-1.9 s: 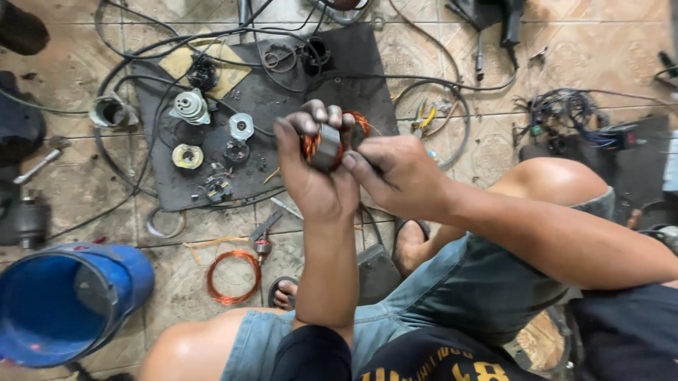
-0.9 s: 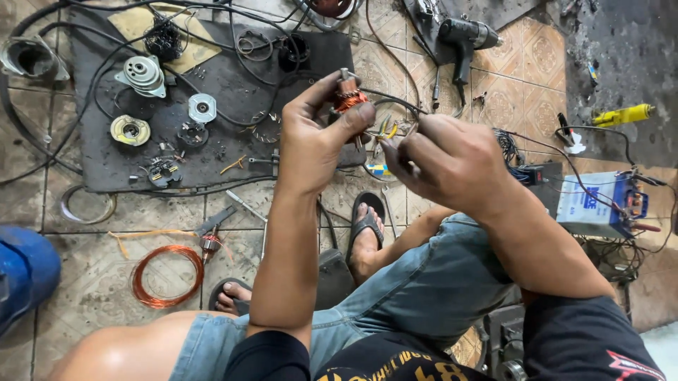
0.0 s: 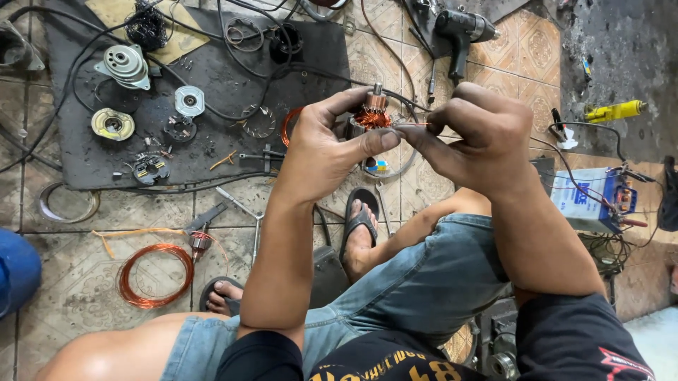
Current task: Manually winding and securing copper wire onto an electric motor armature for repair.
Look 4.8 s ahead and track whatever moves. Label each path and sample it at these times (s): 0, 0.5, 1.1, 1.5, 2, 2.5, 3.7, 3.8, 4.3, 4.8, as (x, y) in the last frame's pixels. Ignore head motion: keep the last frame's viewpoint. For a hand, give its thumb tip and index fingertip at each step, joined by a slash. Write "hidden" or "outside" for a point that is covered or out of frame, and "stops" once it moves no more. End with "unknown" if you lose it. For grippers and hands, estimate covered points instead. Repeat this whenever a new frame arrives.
copper-wound motor armature: (373, 121) (379, 127) (378, 174) (366, 162) (313, 136) (345, 95) (376, 134) (379, 135) (392, 169) (380, 152)
strand of copper wire: (411, 125) (406, 131) (409, 165) (376, 156) (340, 146) (366, 131) (404, 133) (407, 130) (419, 170) (407, 155)
left hand: (396, 136)/(372, 88) (406, 141)/(397, 112) (425, 173)/(403, 165) (350, 165)/(350, 166) (265, 108)/(297, 118) (341, 106)/(334, 65) (401, 167)/(395, 99) (393, 160)/(400, 104) (424, 180)/(416, 153) (419, 161)/(403, 139)
right hand: (400, 129)/(436, 132) (384, 143)/(423, 153) (423, 164)/(473, 171) (376, 163)/(407, 190) (344, 154)/(368, 186) (360, 137)/(394, 159) (399, 145)/(414, 135) (397, 149)/(413, 144) (431, 169)/(475, 178) (418, 143)/(458, 160)

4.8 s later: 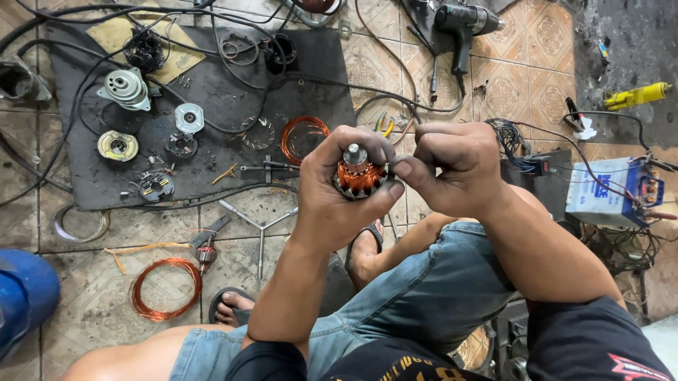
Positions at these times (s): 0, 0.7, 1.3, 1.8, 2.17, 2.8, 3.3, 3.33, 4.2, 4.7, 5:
copper-wound motor armature: (358, 174) (334, 187) (340, 163) (340, 156) (335, 148) (337, 146) (353, 167) (353, 167) (330, 195) (284, 292) (287, 306)
strand of copper wire: (390, 173) (372, 178) hidden hidden hidden hidden hidden hidden hidden (318, 263) (316, 290)
left hand: (399, 181)/(379, 160) (384, 199)/(358, 180) (381, 170)/(366, 160) (370, 152)/(367, 124) (360, 144)/(354, 133) (362, 143)/(356, 132) (376, 161)/(373, 131) (376, 161)/(373, 130) (359, 195)/(353, 163) (321, 279)/(303, 255) (317, 289)/(300, 279)
right hand: (399, 161)/(444, 175) (374, 168)/(406, 191) (384, 152)/(390, 183) (388, 135)/(388, 158) (387, 136)/(385, 157) (385, 143)/(385, 167) (396, 146)/(381, 151) (396, 146)/(381, 152) (383, 181)/(383, 195) (318, 269)/(348, 292) (320, 291)/(331, 322)

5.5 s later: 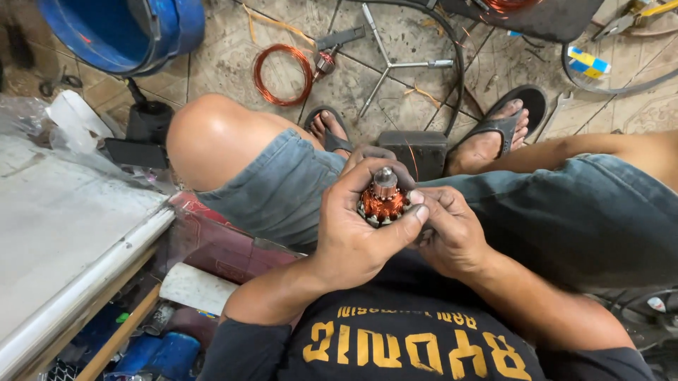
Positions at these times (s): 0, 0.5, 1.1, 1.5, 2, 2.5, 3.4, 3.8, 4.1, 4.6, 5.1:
copper-wound motor armature: (383, 200) (375, 190) (368, 195) (369, 198) (367, 199) (361, 187) (369, 184) (375, 189) (377, 185) (371, 176) (356, 169)
strand of copper wire: (413, 186) (410, 185) (407, 191) (407, 190) (404, 191) (405, 192) (398, 158) (397, 154) (398, 154) (397, 151) (389, 187)
left hand: (426, 203)/(408, 183) (414, 195)/(395, 176) (399, 201)/(390, 180) (401, 198)/(396, 179) (399, 204)/(389, 182) (393, 197)/(379, 179) (390, 197)/(380, 162) (394, 200)/(384, 162) (396, 194)/(386, 160) (392, 184)/(381, 157) (375, 181)/(369, 158)
right hand: (416, 194)/(413, 223) (410, 196)/(427, 226) (404, 193)/(411, 224) (405, 191)/(391, 210) (399, 190)/(390, 215) (405, 191)/(417, 220) (407, 187)/(390, 191) (409, 187)/(403, 203) (410, 187)/(406, 201) (404, 183)/(387, 186) (393, 187)/(391, 205)

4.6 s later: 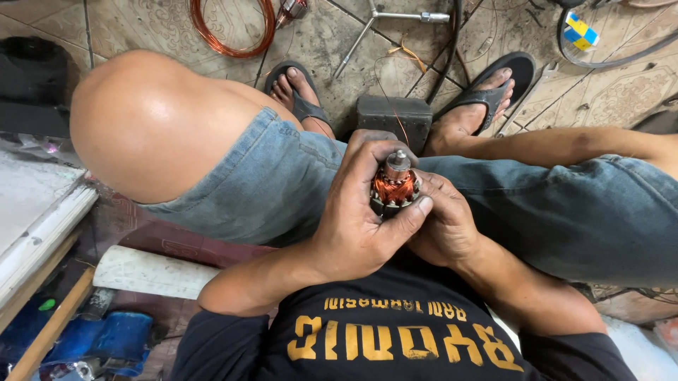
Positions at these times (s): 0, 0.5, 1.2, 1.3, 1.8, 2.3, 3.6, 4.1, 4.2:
copper-wound motor armature: (395, 185) (381, 181) (389, 206) (390, 209) (401, 225) (375, 218) (392, 154) (397, 161) (406, 166)
strand of copper wire: (406, 138) (402, 187) (399, 211) (395, 215) (425, 218) (385, 222) (432, 187) (429, 209) (434, 216)
left hand: (425, 199)/(407, 160) (408, 198)/(398, 165) (375, 222)/(368, 204) (377, 225)/(370, 207) (420, 245)/(403, 234) (379, 239)/(366, 223) (371, 183)/(377, 121) (397, 183)/(370, 115) (414, 187)/(394, 126)
right hand: (413, 178)/(391, 180) (410, 189)/(402, 207) (401, 216)/(398, 247) (402, 219)/(400, 245) (404, 225)/(456, 237) (400, 215)/(422, 249) (422, 207)/(446, 221) (434, 207)/(469, 235) (438, 212)/(479, 245)

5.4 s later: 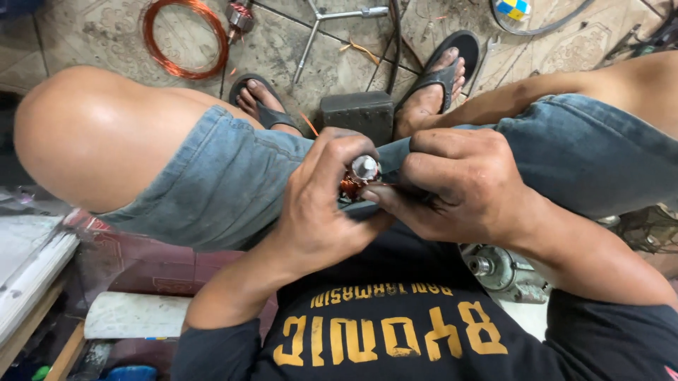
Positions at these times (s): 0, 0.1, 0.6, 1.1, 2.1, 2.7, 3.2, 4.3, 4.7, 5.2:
copper-wound motor armature: (359, 179) (362, 189) (346, 235) (346, 215) (282, 123) (254, 88) (295, 98) (347, 124) (355, 133) (365, 144)
strand of copper wire: (383, 185) (390, 192) (387, 221) (370, 200) (326, 149) (339, 128) (369, 142) (402, 182) (410, 177) (412, 171)
left hand: (387, 188)/(373, 152) (388, 184)/(380, 165) (396, 249)/(364, 230) (383, 225)/(351, 209) (266, 134)/(254, 118) (216, 111)/(256, 60) (276, 105)/(275, 60) (374, 144)/(329, 81) (381, 152)/(343, 92) (391, 169)/(371, 109)
right hand: (373, 188)/(425, 192) (374, 202)/(432, 201) (398, 210)/(464, 216) (379, 200)/(424, 208) (358, 163)/(373, 182) (365, 167)/(364, 134) (393, 156)/(397, 152) (419, 195)/(438, 195) (415, 176)/(462, 193) (411, 172)/(478, 184)

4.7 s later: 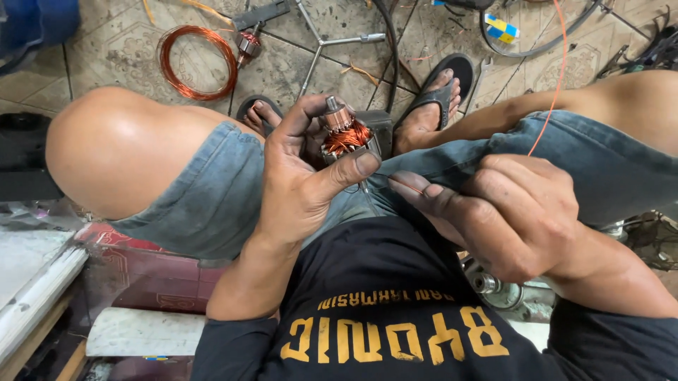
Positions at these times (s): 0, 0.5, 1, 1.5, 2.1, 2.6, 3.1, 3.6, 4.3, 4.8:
copper-wound motor armature: (347, 143) (356, 153) (364, 169) (376, 190) (379, 219) (360, 227) (347, 235) (323, 218) (325, 137) (343, 125)
strand of copper wire: (396, 181) (398, 175) (398, 175) (418, 189) (424, 214) (417, 213) (398, 219) (372, 198) (371, 158) (398, 168)
left hand: (371, 160)/(336, 106) (380, 174)/(362, 122) (385, 200)/(379, 136) (425, 197)/(398, 171) (420, 223)/(405, 213) (401, 247)/(384, 225) (387, 251)/(372, 241) (334, 246)/(312, 233) (297, 116)/(324, 105) (345, 145)/(336, 97)
right hand: (401, 180)/(444, 194) (397, 176)/(460, 187) (393, 173)/(422, 171) (396, 203)/(464, 197) (579, 165)/(544, 195) (526, 192)/(517, 195) (463, 188)/(481, 195) (437, 260)/(429, 260) (398, 175)/(388, 201) (391, 196)/(440, 211)

